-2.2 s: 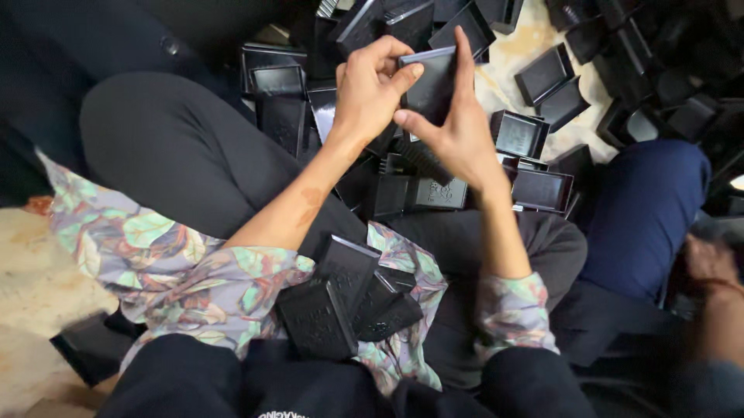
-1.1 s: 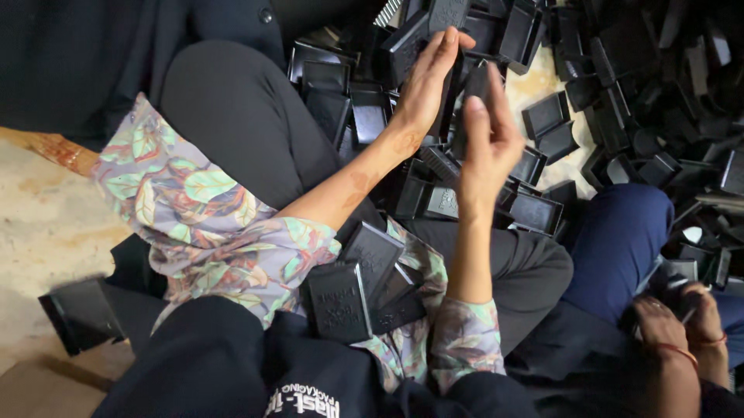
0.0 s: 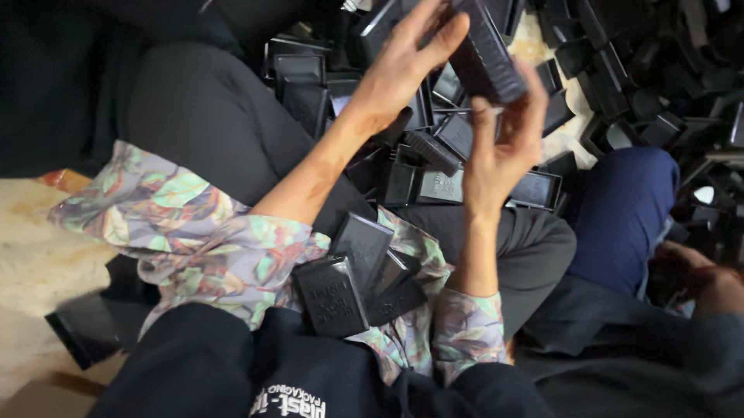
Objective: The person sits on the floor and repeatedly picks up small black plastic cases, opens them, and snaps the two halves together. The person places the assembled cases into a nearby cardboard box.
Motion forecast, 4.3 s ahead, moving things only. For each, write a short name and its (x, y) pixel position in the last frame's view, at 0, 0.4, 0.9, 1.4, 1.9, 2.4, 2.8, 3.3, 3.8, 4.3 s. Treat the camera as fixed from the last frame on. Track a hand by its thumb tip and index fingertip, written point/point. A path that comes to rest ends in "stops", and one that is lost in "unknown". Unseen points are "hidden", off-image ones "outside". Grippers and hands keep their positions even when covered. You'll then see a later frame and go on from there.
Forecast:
black plastic case: (482, 52) (457, 112) (347, 252) (364, 310) (379, 314) (454, 215) hidden hidden hidden hidden
black plastic case: (330, 296) (330, 296) (330, 296) (345, 329) (353, 361) (399, 254) hidden hidden hidden hidden
black plastic case: (362, 246) (362, 246) (371, 277) (380, 307) hidden hidden hidden hidden hidden hidden
black plastic case: (398, 300) (398, 300) (398, 300) (398, 300) (398, 300) (398, 300) (395, 292) (392, 284) hidden hidden
right hand: (472, 100)/(511, 69) (463, 151)/(463, 137) (365, 263)/(366, 220) (365, 346)/(378, 259) (357, 369)/(371, 279) (482, 234)/(457, 234) outside (391, 276)/(400, 235) (371, 346)/(399, 253) (354, 176)/(359, 172)

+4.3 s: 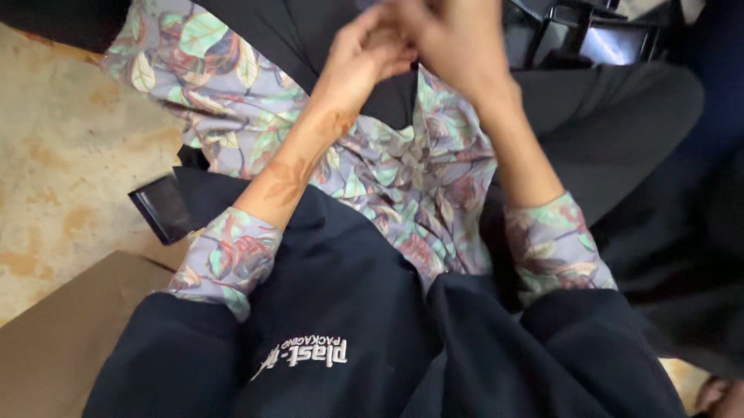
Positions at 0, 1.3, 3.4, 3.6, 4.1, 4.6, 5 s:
black plastic case: hidden hidden outside outside (432, 9) (418, 7) (424, 14)
right hand: (399, 10)/(405, 11) (419, 40)/(426, 35) unknown

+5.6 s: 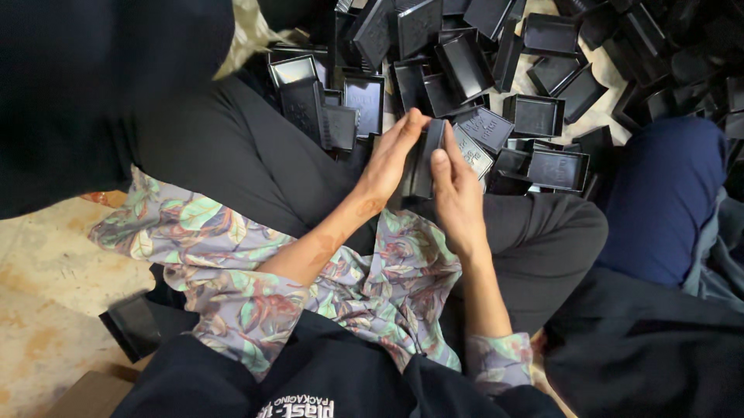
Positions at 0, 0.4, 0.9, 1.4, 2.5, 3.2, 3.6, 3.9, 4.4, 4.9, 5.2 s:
black plastic case: (416, 160) (406, 156) (404, 140) (404, 266) (410, 272) stops
black plastic case: hidden hidden hidden hidden (432, 64) (425, 90) (458, 97) (379, 288) (393, 292) stops
black plastic case half: hidden hidden hidden hidden (445, 102) (431, 94) hidden hidden hidden hidden hidden
black plastic case: hidden hidden hidden hidden hidden hidden hidden (414, 92) (403, 91) (378, 120) (377, 120)
black plastic case half: hidden hidden hidden hidden hidden hidden hidden hidden hidden (516, 65) (400, 115)
left hand: (409, 114)/(437, 128) (391, 102)/(428, 117) (390, 95)/(416, 101) (435, 241)/(436, 228) (421, 27)/(434, 9) (404, 41)/(426, 39) (440, 54)/(444, 49) (404, 259)/(405, 245) (367, 81)/(360, 78) (350, 70)/(385, 79) (352, 71)/(389, 78)
right hand: (436, 151)/(450, 120) (412, 161)/(433, 126) (415, 174)/(442, 138) (466, 107)/(475, 74) (448, 90)/(460, 56) (413, 125)/(447, 74) (466, 120)/(479, 107) (472, 113)/(457, 95) (417, 107)/(423, 78) (519, 53)/(523, 48) (419, 99)/(428, 86)

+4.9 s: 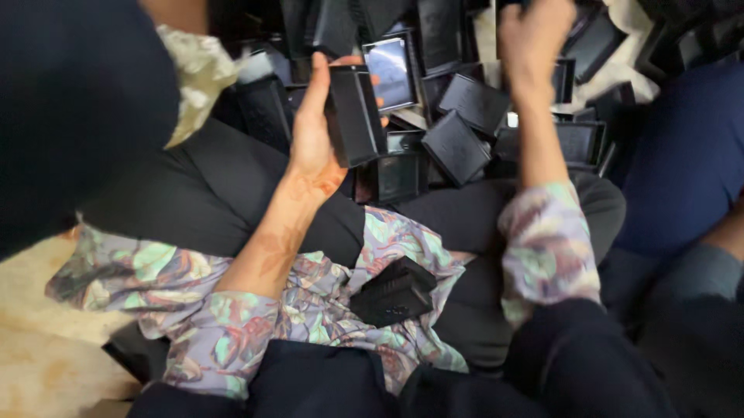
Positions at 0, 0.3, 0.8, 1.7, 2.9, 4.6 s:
black plastic case: (355, 114) (353, 114) (363, 128) (371, 162) (365, 315) (376, 303)
black plastic case half: (517, 17) (380, 104) (383, 118) hidden hidden hidden
left hand: (313, 60)/(358, 62) (317, 60)/(362, 61) (326, 68)/(370, 64) (357, 99)/(390, 82) (391, 270)/(392, 259) (349, 119)/(373, 117)
right hand: (520, 1)/outside (400, 83)/(409, 65) (362, 127)/(382, 97) (383, 133)/(383, 95) (453, 97)/(453, 86) unknown

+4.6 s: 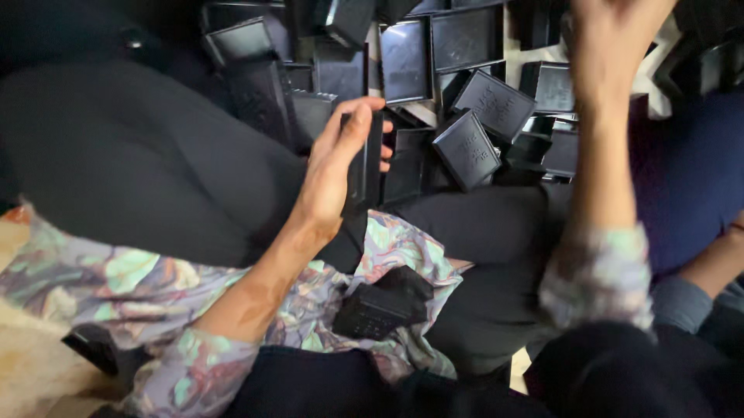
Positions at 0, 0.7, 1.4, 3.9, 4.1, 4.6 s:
black plastic case: (365, 160) (304, 258) (386, 250) (384, 403) stops
black plastic case half: hidden (409, 149) (442, 135) hidden hidden hidden
black plastic case: hidden hidden hidden (496, 7) (479, 30) (469, 55)
black plastic case half: hidden hidden hidden (549, 37) (529, 42) (521, 50)
left hand: (358, 111)/(382, 107) (336, 105)/(389, 83) (378, 135)/(392, 99) outside outside outside

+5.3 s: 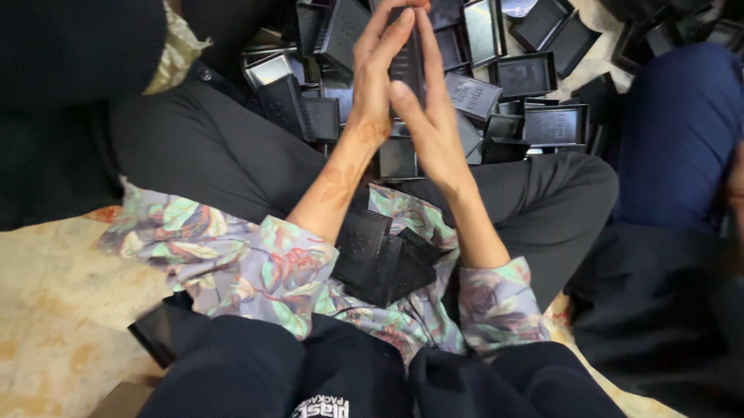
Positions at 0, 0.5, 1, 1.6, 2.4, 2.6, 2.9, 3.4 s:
black plastic case: (418, 247) (418, 247) (418, 247) (419, 254) (410, 255) (469, 176) (113, 336) hidden
black plastic case: (409, 274) (409, 274) (409, 274) (409, 274) (390, 274) (459, 205) outside hidden
black plastic case: (407, 67) (422, 76) (418, 64) (364, 223) (374, 211) (363, 163) (363, 158) (364, 149)
left hand: (407, 19)/(422, 8) (424, 36)/(434, 8) (386, 35)/(403, 25) (370, 184)/(361, 178) (376, 237)/(379, 192) (363, 139)/(352, 106) (337, 133)/(346, 96) (308, 100)/(328, 49)
right hand: (407, 80)/(428, 23) (434, 92)/(448, 42) (421, 109)/(451, 62) (412, 258)/(413, 207) (410, 280)/(422, 225) (470, 194)/(489, 198) (257, 365)/(227, 359) (338, 158)/(333, 65)

